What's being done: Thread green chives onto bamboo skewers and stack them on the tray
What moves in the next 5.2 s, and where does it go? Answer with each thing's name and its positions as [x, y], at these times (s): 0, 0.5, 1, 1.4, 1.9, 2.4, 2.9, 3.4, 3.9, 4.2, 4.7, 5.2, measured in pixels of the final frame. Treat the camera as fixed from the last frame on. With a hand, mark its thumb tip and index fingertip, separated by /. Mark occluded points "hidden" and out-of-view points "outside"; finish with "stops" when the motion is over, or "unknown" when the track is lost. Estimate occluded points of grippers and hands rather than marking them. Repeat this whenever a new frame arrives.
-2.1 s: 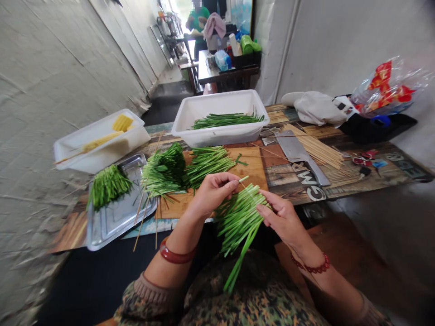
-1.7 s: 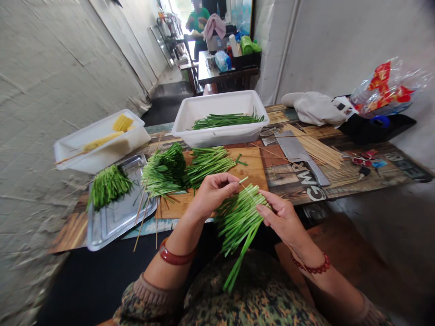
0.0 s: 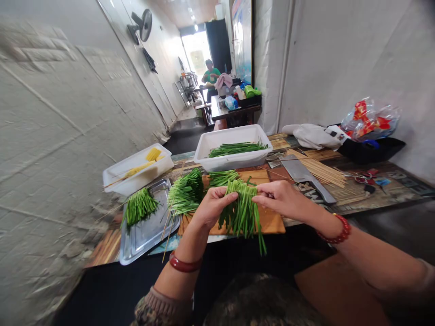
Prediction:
chive skewer with long trailing leaves: [241, 207] [248, 219] [248, 220] [246, 207] stops
steel cleaver: [303, 176] [303, 176] [303, 176] [303, 176] [302, 171] [336, 164] [300, 190] [275, 200] [272, 198] [275, 198] [282, 203] [277, 198]
left hand: [241, 196]/[242, 198] [249, 215]/[252, 210] [250, 201]/[246, 185] [259, 218]/[258, 200] [259, 219]/[258, 200] [260, 219]/[261, 203] stops
right hand: [255, 198]/[263, 207] [257, 203]/[269, 216] [268, 212]/[262, 201] [299, 192]/[290, 185] [317, 188]/[316, 181] [347, 190]/[348, 180] [321, 214]/[310, 210] [300, 223]/[287, 211] [297, 222]/[283, 211] [300, 221]/[286, 215] [306, 220]/[295, 220] [301, 218]/[289, 216]

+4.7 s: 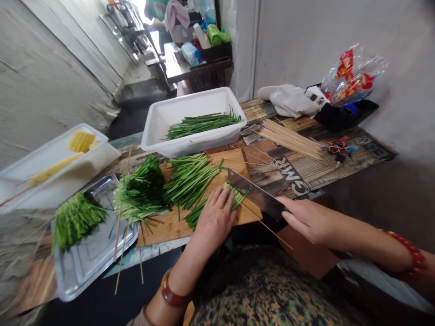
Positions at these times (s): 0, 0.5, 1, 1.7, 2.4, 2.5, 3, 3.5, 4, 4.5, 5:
chive skewer with long trailing leaves: [217, 204] [216, 204] [216, 204] [217, 204] [216, 207] [216, 206] [219, 207] [220, 213] [221, 217] [217, 223] [132, 324]
steel cleaver: [257, 196] [252, 191] [249, 190] [245, 192] [232, 184] [235, 184] [269, 176] [267, 169] [270, 171] stops
left hand: [234, 212]/[234, 195] [235, 212]/[236, 195] [235, 212]/[236, 196] [235, 211]/[236, 196] [235, 211]/[236, 196] [235, 211]/[236, 197] [233, 213]/[229, 189] [223, 212]/[213, 194] [221, 214]/[214, 195] [212, 221]/[200, 196] outside/[137, 311]
right hand: [282, 213]/[271, 212] [277, 213]/[265, 208] [274, 213]/[261, 205] [270, 214]/[260, 205] [257, 204]/[252, 203] [259, 206]/[254, 204] [286, 192]/[291, 204] [286, 178]/[282, 171] [262, 216]/[264, 223] [262, 221]/[255, 226] [197, 262]/[189, 270]

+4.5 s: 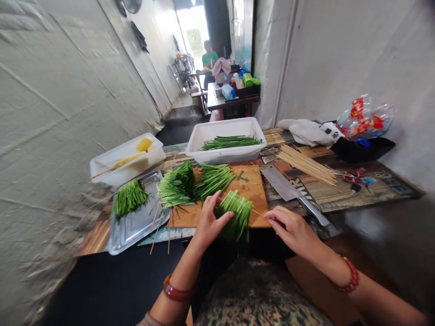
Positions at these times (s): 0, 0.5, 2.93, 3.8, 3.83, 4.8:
chive skewer with long trailing leaves: [235, 215] [179, 250] [132, 249] [63, 238] [58, 239] [85, 236]
fanned chive skewer: [130, 197] [130, 197] [126, 203] hidden hidden [85, 210]
left hand: [230, 213]/[224, 192] [168, 244]/[181, 245] [124, 196]/[127, 194] [65, 260]/[72, 251] [73, 260]/[78, 251] [45, 252]/[56, 255]
right hand: [272, 219]/[266, 223] [223, 223]/[217, 229] [170, 215]/[163, 224] [94, 248]/[111, 244] [88, 254]/[105, 250] [112, 225]/[109, 208]

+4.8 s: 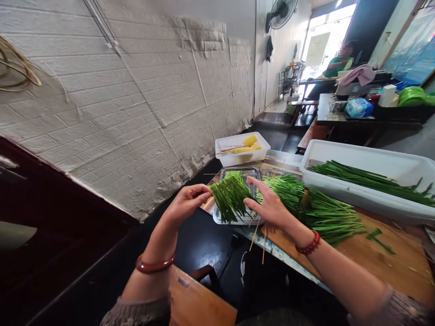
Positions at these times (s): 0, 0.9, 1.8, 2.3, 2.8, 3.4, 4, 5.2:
chive skewer with long trailing leaves: [230, 197] [233, 185] [235, 181] [232, 184] stops
left hand: [214, 195]/[212, 198] [222, 171]/[224, 172] [237, 194]/[242, 187] [230, 169]/[231, 169] [234, 167]/[233, 168] [234, 168]/[235, 170] [232, 170]/[235, 171] [213, 180]/[218, 174]

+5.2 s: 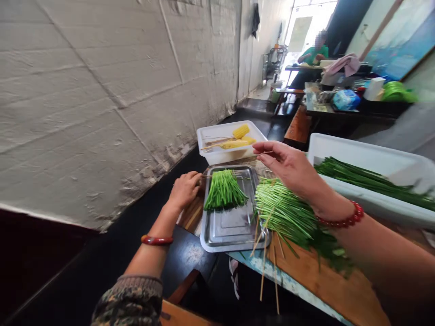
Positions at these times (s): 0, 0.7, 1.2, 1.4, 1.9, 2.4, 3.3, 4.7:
short-cut chive skewer: hidden hidden hidden hidden [291, 204] [323, 220] outside outside
left hand: [196, 188]/[202, 179] [226, 192]/[225, 185] [368, 284]/[374, 271] [359, 262]/[357, 252] [275, 210]/[273, 216] [299, 222]/[294, 225] outside outside
right hand: [258, 158]/[251, 150] outside/[424, 206] outside/[430, 259] outside/[419, 283] outside/[407, 293] outside/[420, 285] outside outside

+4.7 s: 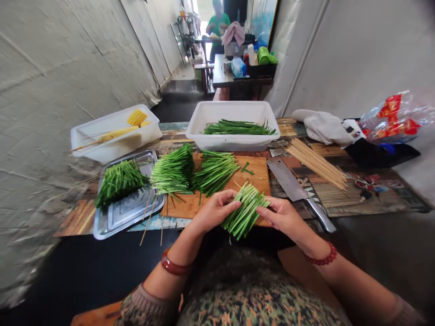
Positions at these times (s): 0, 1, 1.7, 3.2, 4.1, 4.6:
short-cut chive skewer: [245, 210] [249, 211] [252, 210] [256, 214] [250, 221] [249, 221]
left hand: [246, 204]/[244, 206] [250, 193]/[245, 202] [249, 189]/[246, 195] [250, 180]/[248, 181] [245, 184]/[242, 188] [245, 185]/[240, 191]
right hand: [255, 209]/[257, 215] [258, 207]/[256, 212] [261, 199]/[256, 201] [265, 202]/[259, 203] [258, 208]/[253, 209] [257, 208]/[253, 210]

